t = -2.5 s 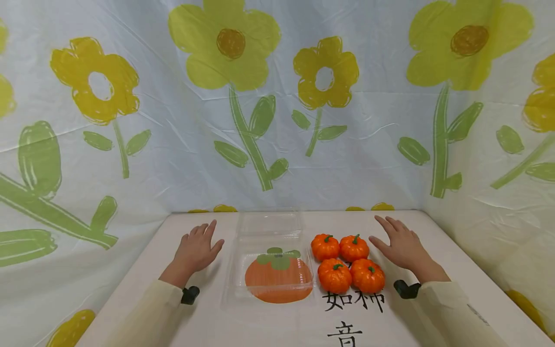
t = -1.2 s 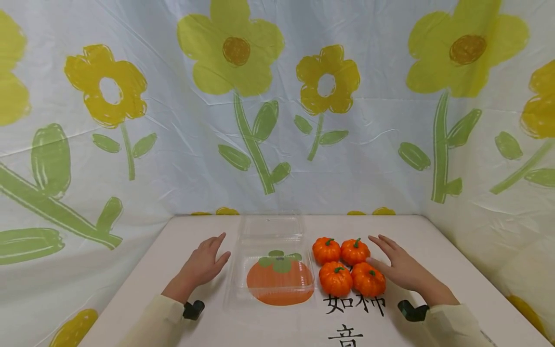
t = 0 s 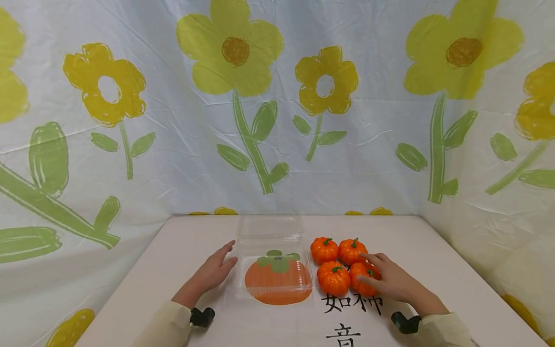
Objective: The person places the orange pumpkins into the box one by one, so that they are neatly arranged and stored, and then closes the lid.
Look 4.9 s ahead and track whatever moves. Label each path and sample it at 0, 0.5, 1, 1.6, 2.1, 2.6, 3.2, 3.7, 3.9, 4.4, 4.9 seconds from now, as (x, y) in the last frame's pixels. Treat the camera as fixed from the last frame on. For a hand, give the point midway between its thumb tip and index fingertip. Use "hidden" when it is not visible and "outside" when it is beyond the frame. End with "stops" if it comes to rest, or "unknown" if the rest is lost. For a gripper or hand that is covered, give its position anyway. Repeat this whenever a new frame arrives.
small orange pumpkin: (364, 279) (364, 278) (364, 277) (363, 271) (358, 261) (354, 255) (344, 248) (331, 247) (326, 248) (314, 249) (301, 253)
right hand: (360, 270) (358, 275) (359, 274) (360, 266) (354, 257) (350, 251) (339, 247) (326, 247) (320, 247) (307, 249) (294, 253)

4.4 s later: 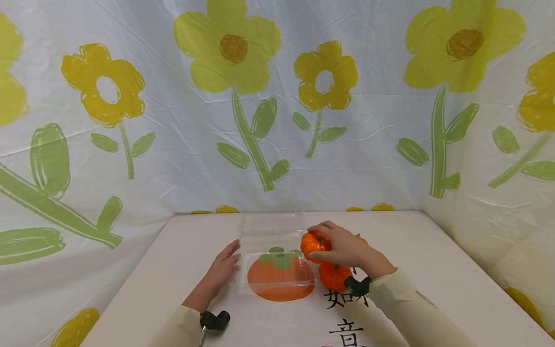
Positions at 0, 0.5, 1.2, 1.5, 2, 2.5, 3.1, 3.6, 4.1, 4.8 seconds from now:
small orange pumpkin: (316, 246) (303, 250) (282, 257) (272, 261) (260, 266) (253, 269) stops
right hand: (309, 245) (296, 250) (276, 258) (266, 263) (254, 267) (248, 268) (246, 271) (246, 271) (247, 272) (257, 267)

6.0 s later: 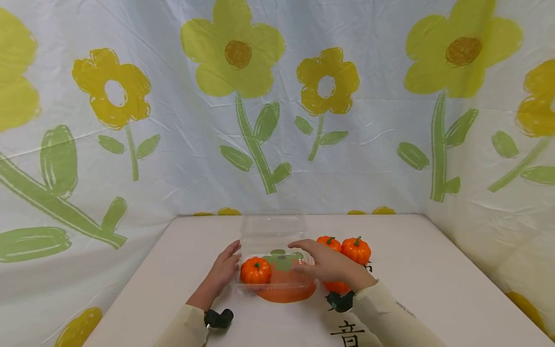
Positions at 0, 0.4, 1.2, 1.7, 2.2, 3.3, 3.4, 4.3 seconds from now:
small orange pumpkin: (336, 284) (336, 284) (336, 284) (336, 284) (339, 277) (339, 278) (340, 277) (339, 266)
right hand: (291, 259) (304, 258) (326, 264) (331, 270) (332, 275) (334, 278) (334, 277) (335, 265)

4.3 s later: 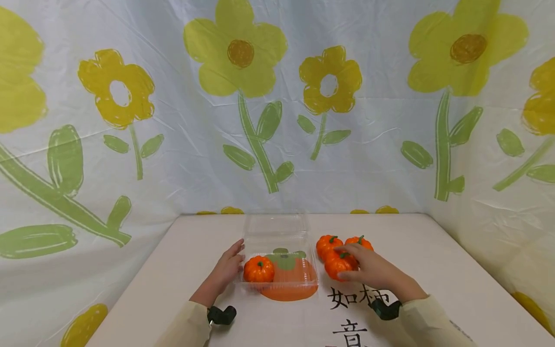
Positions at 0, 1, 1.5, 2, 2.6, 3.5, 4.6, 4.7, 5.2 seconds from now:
small orange pumpkin: (340, 264) (330, 257) (321, 256) (312, 256) (302, 258) (294, 263) (291, 270) stops
right hand: (337, 264) (327, 258) (318, 257) (308, 257) (298, 260) (292, 265) (289, 272) stops

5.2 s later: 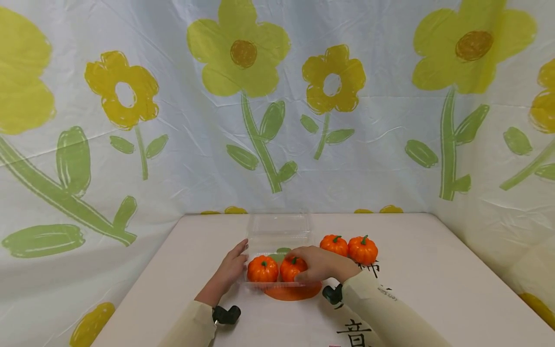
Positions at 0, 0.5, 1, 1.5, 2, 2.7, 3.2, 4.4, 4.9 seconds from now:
right hand: (293, 272) (294, 268) (305, 259) (319, 252) (332, 248) (348, 244) (357, 244) (368, 245) (364, 245)

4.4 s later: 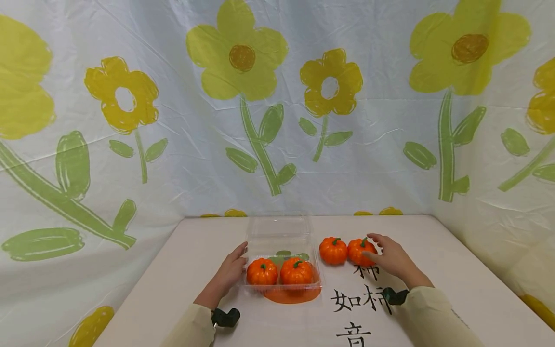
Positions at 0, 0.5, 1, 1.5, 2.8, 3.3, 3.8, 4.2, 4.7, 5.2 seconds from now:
small orange pumpkin: (362, 253) (360, 251) (360, 251) (363, 250) (363, 240) (354, 237) (342, 235) (331, 233) (321, 233) (308, 234)
right hand: (367, 247) (363, 248) (363, 249) (367, 248) (365, 238) (357, 235) (345, 231) (333, 231) (321, 232) (308, 233)

